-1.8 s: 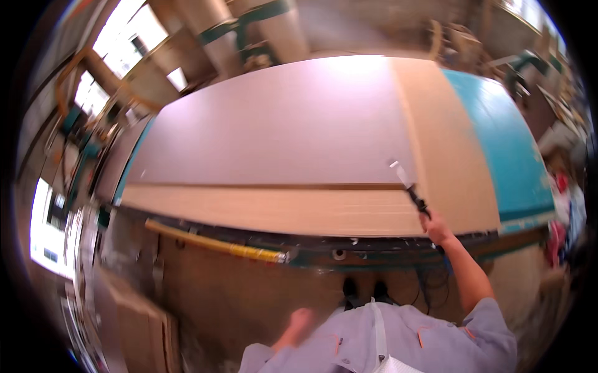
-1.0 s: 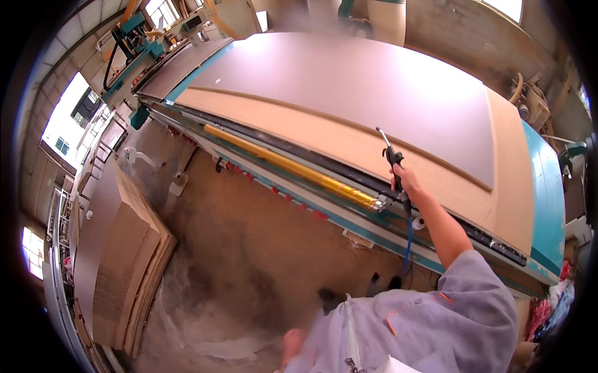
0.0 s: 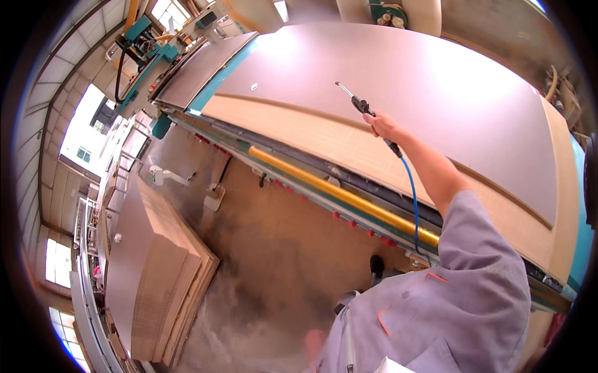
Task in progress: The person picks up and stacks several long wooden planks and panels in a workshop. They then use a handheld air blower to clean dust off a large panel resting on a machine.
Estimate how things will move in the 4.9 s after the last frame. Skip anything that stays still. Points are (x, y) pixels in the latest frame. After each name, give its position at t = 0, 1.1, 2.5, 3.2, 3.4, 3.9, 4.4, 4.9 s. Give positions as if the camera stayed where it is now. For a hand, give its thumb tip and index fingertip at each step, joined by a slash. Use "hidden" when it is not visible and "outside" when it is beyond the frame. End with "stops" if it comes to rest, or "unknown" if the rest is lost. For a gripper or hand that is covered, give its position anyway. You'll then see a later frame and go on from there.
black air blow gun with blue hose: (363, 107) (534, 273) hidden hidden hidden hidden hidden hidden
left hand: (322, 331)/(323, 332) (314, 245)/(312, 244) (357, 253)/(356, 255) (319, 247)/(319, 251) (325, 255)/(326, 258) (325, 253)/(326, 257) (328, 256)/(328, 260) (326, 258)/(326, 261)
right hand: (370, 112)/(376, 123) (528, 277)/(523, 282) (510, 198)/(518, 192) (413, 131)/(418, 114) (463, 136)/(475, 126) (464, 124)/(476, 115) (462, 113)/(475, 104) (389, 105)/(396, 90)

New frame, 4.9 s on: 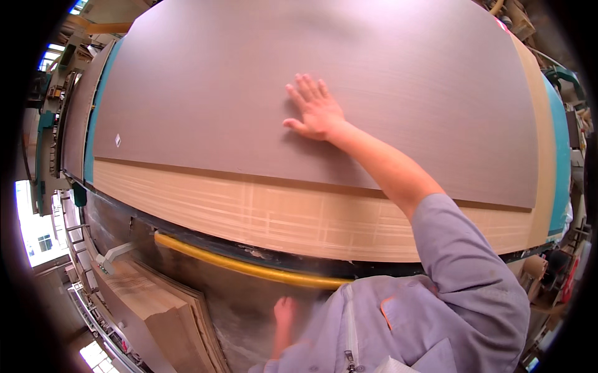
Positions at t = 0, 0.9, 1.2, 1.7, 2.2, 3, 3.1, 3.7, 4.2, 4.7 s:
large mauve-grey laminated panel: (318, 70) (318, 70) (364, 53) (325, 53) (334, 82) (414, 254) (414, 288) (417, 215) (455, 251) (472, 303)
left hand: (292, 302)/(294, 303) (317, 294)/(314, 292) (360, 310)/(355, 308) (359, 322)/(355, 321) (379, 299)/(375, 296) (383, 341)/(380, 339) (396, 344)/(392, 341) (373, 366)/(373, 364) outside unknown
right hand: (293, 120)/(299, 85) (515, 202)/(521, 199) (519, 187)/(527, 183) (515, 193)/(515, 190) (479, 258)/(478, 253) (448, 293)/(446, 287) (438, 312)/(436, 306) (490, 292)/(485, 288) (486, 296)/(481, 291) (476, 311)/(473, 309)

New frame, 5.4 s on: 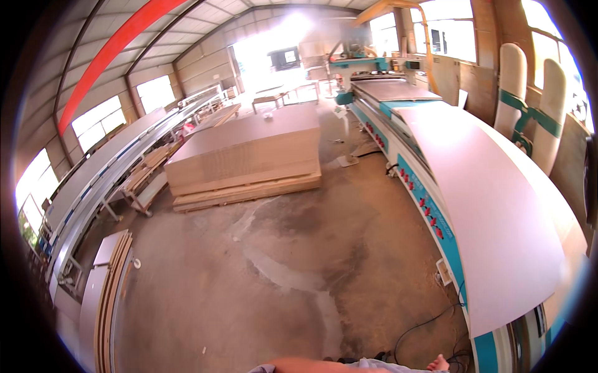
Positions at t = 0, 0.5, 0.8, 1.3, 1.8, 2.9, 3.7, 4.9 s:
left hand: outside outside outside outside (283, 364)/(284, 365) (296, 354)/(296, 355) (291, 363)/(290, 365) (289, 363)/(288, 364)
right hand: (439, 353)/(433, 360) (398, 336)/(400, 340) (393, 330)/(396, 336) (402, 350)/(406, 351) (388, 343)/(388, 347) (383, 350)/(383, 355) (379, 352)/(379, 356) (377, 353)/(377, 357)

